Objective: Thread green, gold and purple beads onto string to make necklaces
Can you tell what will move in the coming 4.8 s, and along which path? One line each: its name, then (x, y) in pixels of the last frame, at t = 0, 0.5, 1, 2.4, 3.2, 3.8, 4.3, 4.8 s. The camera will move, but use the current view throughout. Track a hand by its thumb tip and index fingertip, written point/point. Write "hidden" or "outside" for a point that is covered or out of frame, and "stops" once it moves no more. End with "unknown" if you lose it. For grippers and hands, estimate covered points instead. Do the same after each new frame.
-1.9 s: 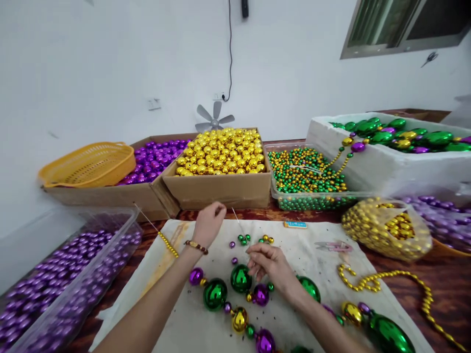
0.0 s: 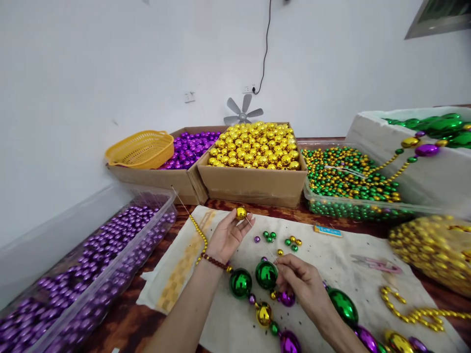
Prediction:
long beading needle: (260, 238) (260, 241) (260, 243) (263, 225) (259, 229) (255, 228) (235, 208) (254, 205)
large gold bead: (241, 213) (243, 213) (246, 218) (277, 249) (271, 245) (266, 243) (249, 228) (247, 237)
small green bead: hidden hidden hidden hidden (245, 212) (241, 210) (243, 218) (252, 227)
left hand: (237, 211)/(240, 211) (239, 212)/(242, 206) (245, 221)/(246, 208) (293, 245)/(294, 241) (243, 213)/(247, 206) (240, 213)/(242, 204) (240, 213)/(245, 213) (252, 219)/(257, 222)
right hand: (278, 264)/(274, 267) (277, 262)/(274, 266) (277, 259)/(273, 265) (289, 260)/(283, 266) (279, 256)/(275, 260) (275, 254)/(272, 258) (254, 236)/(256, 217) (254, 213)/(254, 215)

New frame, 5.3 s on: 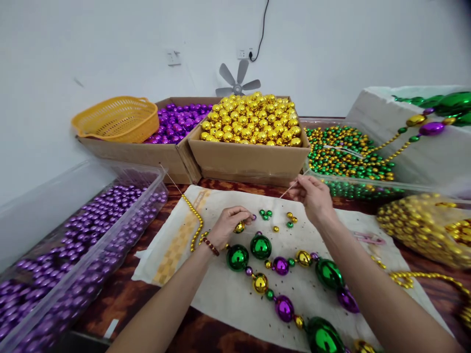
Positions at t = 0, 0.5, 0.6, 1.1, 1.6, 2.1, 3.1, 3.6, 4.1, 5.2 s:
green, gold and purple bead necklace: (298, 284) (301, 286) (301, 286) (289, 283) (282, 283) (291, 286) (306, 290) (304, 290) (308, 291) (309, 291)
long beading needle: (288, 190) (316, 215) (315, 215) (319, 232) stops
small green bead: (241, 215) (233, 225) (233, 225) (233, 225) (233, 225) (233, 225) hidden hidden hidden hidden
pink thread snips: (369, 239) (369, 239) (369, 239) (369, 239) (369, 239) (369, 239) (364, 238) (344, 221) (323, 204) (222, 202)
left hand: (251, 213)/(254, 218) (227, 202)/(230, 203) (225, 201)/(228, 203) (223, 205)/(227, 203) (184, 186)/(188, 187) (225, 220)/(230, 222) (231, 234)/(233, 237) (222, 239)/(226, 243) (216, 239)/(222, 242) (219, 239)/(225, 245)
right hand: (300, 175)/(299, 182) (311, 217)/(314, 221) (310, 217)/(313, 222) (222, 211)/(221, 213) (224, 211)/(227, 214) (227, 216)/(227, 219) (363, 235)/(364, 236) unknown

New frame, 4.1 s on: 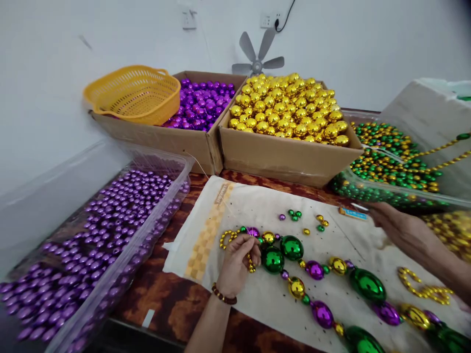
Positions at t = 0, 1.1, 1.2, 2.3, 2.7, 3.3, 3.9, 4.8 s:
green, gold and purple bead necklace: (335, 292) (335, 292) (336, 293) (320, 290) (320, 286) (320, 287) (316, 282) (308, 277)
large gold bead: (269, 237) (269, 237) (269, 237) (247, 238) (255, 217) (257, 232) (260, 238) (265, 246)
small green bead: hidden hidden hidden (234, 230) (249, 207) hidden hidden (264, 254)
pink thread snips: (366, 211) (259, 201) (305, 201) (396, 236) stops
left hand: (255, 240)/(260, 244) (255, 240)/(262, 246) (255, 240)/(261, 244) (232, 230)/(234, 226) (251, 204)/(250, 204) (267, 247)/(269, 251) (287, 268)/(290, 269) (268, 260)/(265, 251)
right hand: (368, 214)/(364, 214) (259, 208)/(264, 214) (304, 203)/(304, 211) (311, 268)/(296, 260) (283, 302)/(283, 271) (318, 333)/(305, 305) outside/(305, 327) outside/(333, 310)

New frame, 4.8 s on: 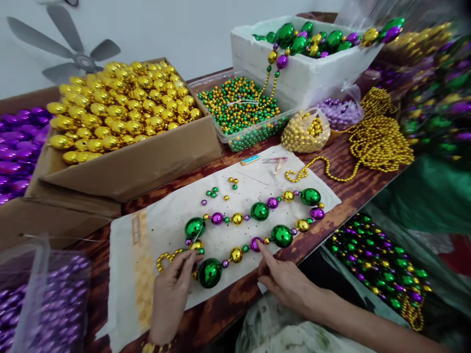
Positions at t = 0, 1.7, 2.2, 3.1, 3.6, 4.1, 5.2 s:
green, gold and purple bead necklace: (254, 227) hidden hidden (243, 234) (241, 234) (246, 235) (246, 244)
large gold bead: (197, 246) hidden hidden (170, 238) (166, 239) (162, 241) (156, 247)
small green bead: (201, 251) hidden hidden (162, 240) (158, 243) (151, 245) hidden
right hand: (264, 280)/(258, 242) (322, 207)/(315, 193) (301, 199)/(289, 191) (262, 219)/(246, 213) (244, 223)/(234, 223) (224, 222)/(212, 222) (155, 239)/(154, 246)

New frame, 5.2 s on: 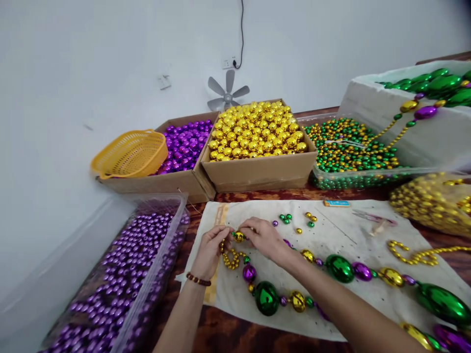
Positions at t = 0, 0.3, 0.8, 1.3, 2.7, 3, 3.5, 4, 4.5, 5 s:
green, gold and purple bead necklace: (327, 290) (323, 287) stops
large gold bead: (239, 235) (239, 237) (241, 237) (242, 236) (241, 233) (240, 236) (238, 235) (238, 236) (245, 244) (240, 231)
left hand: (229, 230)/(233, 231) (232, 231)/(236, 235) (228, 229)/(232, 231) (228, 231)/(231, 231) (234, 229)/(237, 234) (232, 228)/(233, 236) (224, 231)/(226, 240) (226, 233)/(227, 237) (227, 229)/(231, 230) (231, 232)/(232, 234)
right hand: (244, 229)/(239, 233) (237, 217)/(234, 227) (231, 236)/(229, 238) (236, 224)/(235, 229) (223, 222)/(220, 227) (224, 223)/(222, 227) (235, 223)/(236, 230) (234, 232)/(233, 240) (232, 231)/(232, 235) (239, 237)/(239, 242)

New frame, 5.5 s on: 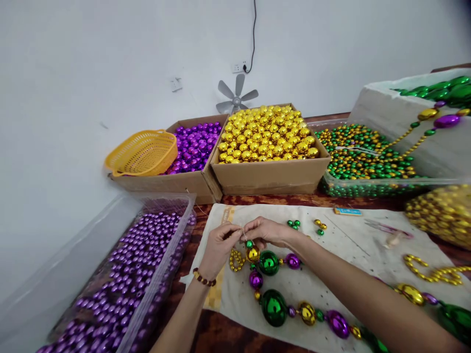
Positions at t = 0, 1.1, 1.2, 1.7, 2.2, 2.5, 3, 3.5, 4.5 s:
large gold bead: (253, 254) (256, 227) (256, 230) (259, 226) (262, 233) (272, 233) hidden hidden hidden
small green bead: (249, 244) (253, 230) (254, 229) (257, 228) (255, 233) (266, 227) hidden hidden hidden
left hand: (242, 232)/(244, 233) (246, 233)/(247, 240) (249, 231)/(249, 238) (243, 233)/(244, 237) (246, 215)/(247, 219) (252, 206)/(251, 209) unknown
right hand: (243, 238)/(243, 241) (274, 230)/(268, 232) (275, 232)/(272, 236) (274, 230)/(275, 236) (276, 226)/(276, 237) (274, 208)/(270, 218) unknown

